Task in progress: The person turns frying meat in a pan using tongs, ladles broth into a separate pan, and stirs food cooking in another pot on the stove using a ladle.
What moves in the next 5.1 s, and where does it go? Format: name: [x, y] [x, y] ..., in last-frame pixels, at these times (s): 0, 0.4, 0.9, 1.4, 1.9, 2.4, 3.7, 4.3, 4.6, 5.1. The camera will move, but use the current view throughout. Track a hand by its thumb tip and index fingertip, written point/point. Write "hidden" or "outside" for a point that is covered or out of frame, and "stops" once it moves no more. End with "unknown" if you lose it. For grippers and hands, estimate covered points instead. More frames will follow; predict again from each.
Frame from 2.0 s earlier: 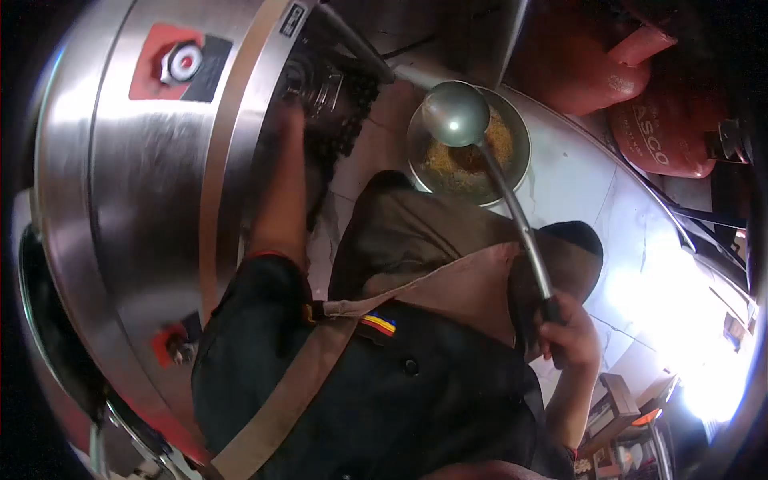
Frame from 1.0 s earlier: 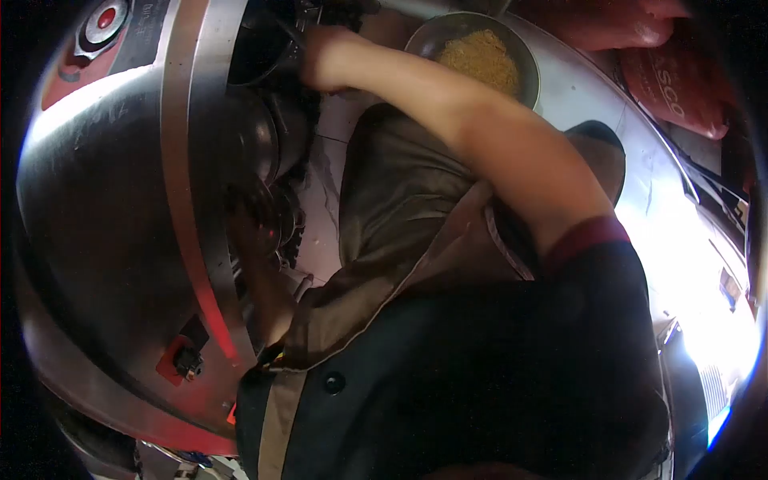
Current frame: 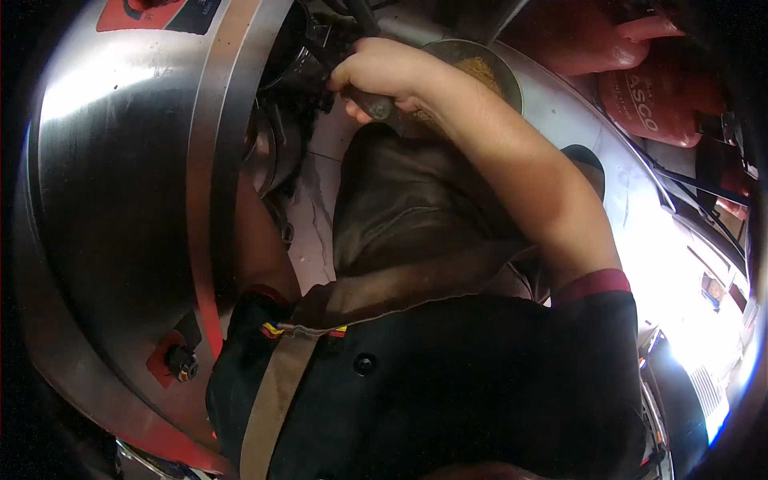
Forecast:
long steel ladle: [322, 62] [326, 58] [386, 81] [482, 124] [570, 164] [686, 396] hidden hidden hidden hidden
small glass lid: hidden hidden hidden hidden hidden hidden [130, 451] outside [162, 478] [147, 464]
round steel pot lid: [256, 146] [255, 123] [271, 76] [289, 38] [277, 47] stops
left hand: [240, 115]/[231, 108] [236, 96]/[227, 89] [247, 58]/[236, 53] [264, 26]/[250, 21] [340, 151]/[326, 132] outside [124, 467]/[119, 458] outside outside [140, 477]/[134, 468]
right hand: [331, 83]/[336, 89] [344, 73]/[349, 79] [435, 124]/[443, 138] [565, 232]/[551, 202] [626, 250]/[614, 224] unknown

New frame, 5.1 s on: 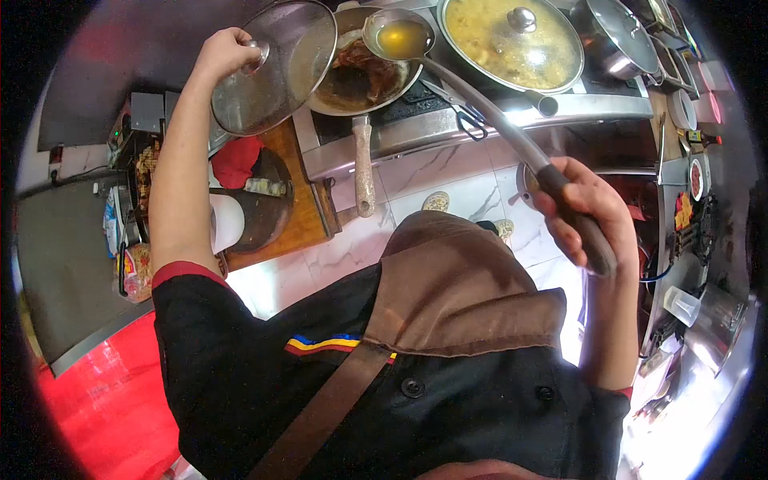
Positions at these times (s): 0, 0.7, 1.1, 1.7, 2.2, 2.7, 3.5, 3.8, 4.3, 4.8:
long steel ladle: [486, 110] [665, 230] [625, 263] [598, 213] [578, 151] [577, 180] [569, 180] [571, 152] [551, 142] [550, 148]
small glass lid: [272, 67] [361, 56] [357, 56] hidden hidden hidden hidden hidden hidden hidden
round steel pot lid: [555, 110] [555, 110] [555, 110] [555, 110] [555, 110] [555, 110] [549, 95] [543, 118] [548, 118] [553, 117]
left hand: [253, 54]/[247, 45] [353, 43]/[346, 27] [352, 47]/[342, 41] [526, 197]/[534, 188] [523, 177]/[527, 171] [526, 114]/[526, 108] [541, 82]/[539, 73] [540, 90]/[537, 81] [539, 103]/[537, 94] [542, 101]/[540, 92]
right hand: [576, 188]/[548, 171] [668, 345]/[664, 322] [623, 311]/[618, 301] [594, 238]/[591, 233] [573, 159]/[570, 157] [574, 196]/[570, 197] [564, 207]/[562, 203] [563, 173]/[562, 168] [546, 172]/[549, 162] [542, 172]/[548, 164]

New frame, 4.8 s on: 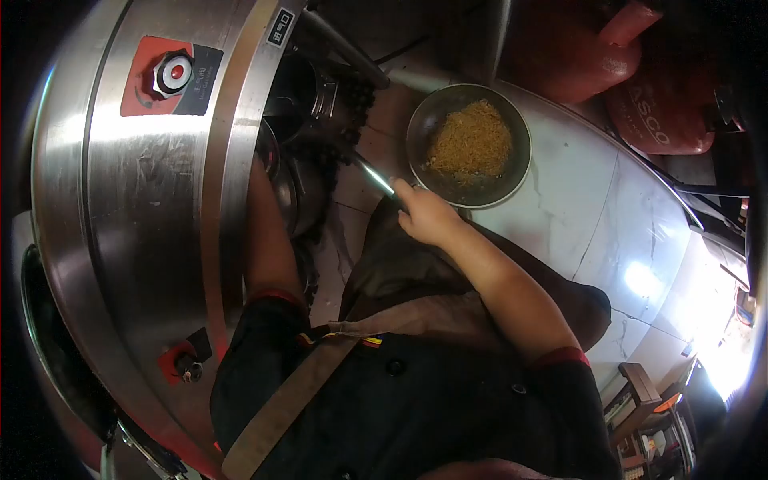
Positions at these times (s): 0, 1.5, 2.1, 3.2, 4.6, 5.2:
long steel ladle: [360, 162] [535, 218] [461, 196] hidden hidden hidden
dark pan of noodles: [468, 145] [469, 146] [393, 165] hidden hidden hidden
round steel pot lid: [264, 150] [284, 104] [284, 104] hidden hidden hidden
left hand: [262, 134]/[254, 125] [478, 208]/[477, 216] [402, 262]/[401, 263] [367, 251]/[362, 229] [282, 444]/[292, 419] outside/[181, 478]
right hand: [403, 213]/[396, 184] [552, 321]/[543, 300] [544, 317]/[537, 283] [369, 177]/[374, 158] unknown

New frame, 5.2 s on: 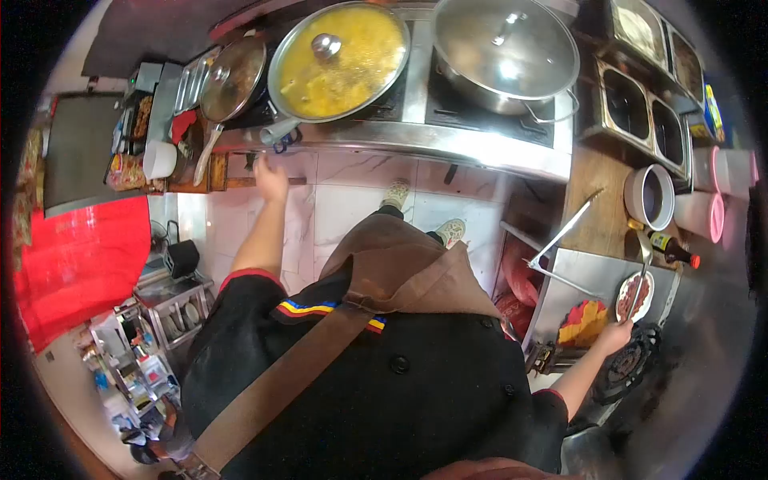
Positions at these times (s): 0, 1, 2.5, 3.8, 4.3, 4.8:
large glass lid: [338, 61] [338, 61] [341, 59] [203, 76] [196, 75] [197, 80]
red cloth pot holder: [184, 126] [178, 124] [342, 46] [183, 83] [180, 85] [177, 85]
steel spatula: [641, 274] [665, 286] [677, 231] [317, 49] [350, 35] [338, 61]
left hand: [279, 164]/[269, 153] [187, 131]/[178, 123] [339, 47]/[333, 31] [169, 85]/[184, 70] stops
right hand: [624, 321]/[626, 321] [644, 306]/[632, 303] [631, 283]/[638, 271] [347, 57]/[356, 59] [367, 56]/[376, 57] [366, 59]/[370, 62]

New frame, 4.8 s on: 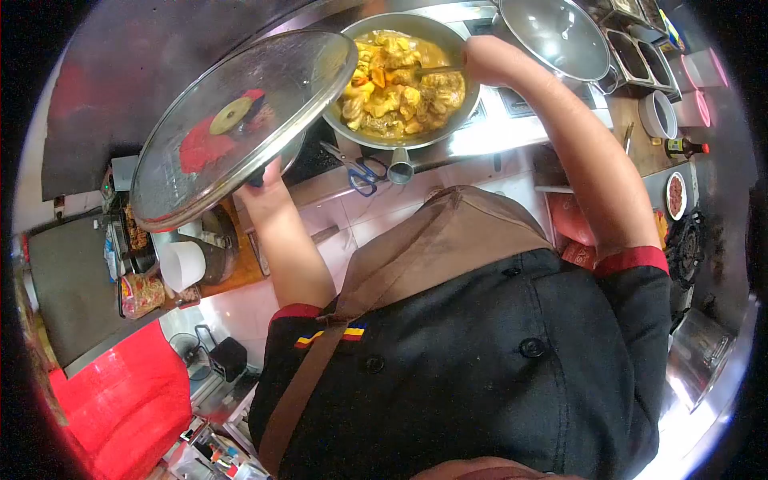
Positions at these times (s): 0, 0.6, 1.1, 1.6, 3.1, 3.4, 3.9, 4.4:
large glass lid: [242, 127] [229, 126] [234, 119] [230, 127] [239, 100] [266, 74] [393, 37] [443, 17]
red cloth pot holder: [221, 136] [208, 134] [210, 124] [209, 135] [220, 112] [250, 82] [373, 28] [416, 0]
steel spatula: [434, 71] [417, 36] [455, 97] [433, 85] [482, 82] [491, 111] [559, 124] [656, 217]
left hand: [204, 135]/[221, 110] [190, 149]/[211, 108] [198, 131]/[217, 97] [190, 147]/[206, 112] [205, 122]/[224, 86] [224, 84]/[251, 58] [370, 23]/[367, 21] outside
right hand: [474, 65]/[472, 68] [489, 48]/[491, 47] [516, 134]/[509, 124] [495, 107]/[489, 102] [539, 133]/[525, 113] [533, 157]/[529, 139] [586, 177]/[578, 170] [640, 251]/[638, 251]

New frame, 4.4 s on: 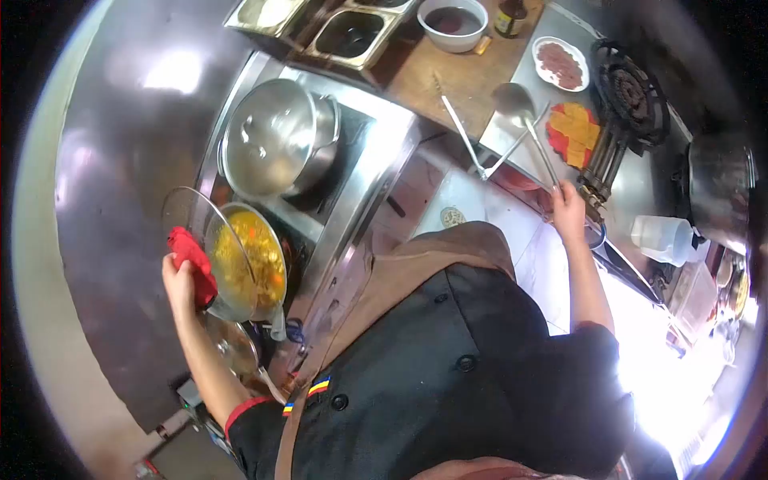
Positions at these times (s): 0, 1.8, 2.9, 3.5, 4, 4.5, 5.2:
large glass lid: [211, 250] [195, 218] [245, 263] [252, 264] stops
red cloth pot holder: [193, 264] [158, 232] [234, 259] [276, 331] [285, 319] [332, 384] [292, 403]
steel spatula: [535, 138] [433, 126] [305, 223] [316, 230] [316, 230] [316, 230] hidden
left hand: [185, 262]/[179, 253] [136, 211]/[129, 191] [228, 265]/[219, 259] [263, 326]/[270, 309] [269, 319]/[279, 303] [323, 386]/[329, 376] [302, 399]/[290, 405]
right hand: [551, 190]/[554, 185] [488, 154]/[481, 157] [334, 243]/[335, 227] [435, 215]/[434, 210] [451, 222]/[448, 219] [438, 267]/[435, 263] [300, 345]/[301, 342]

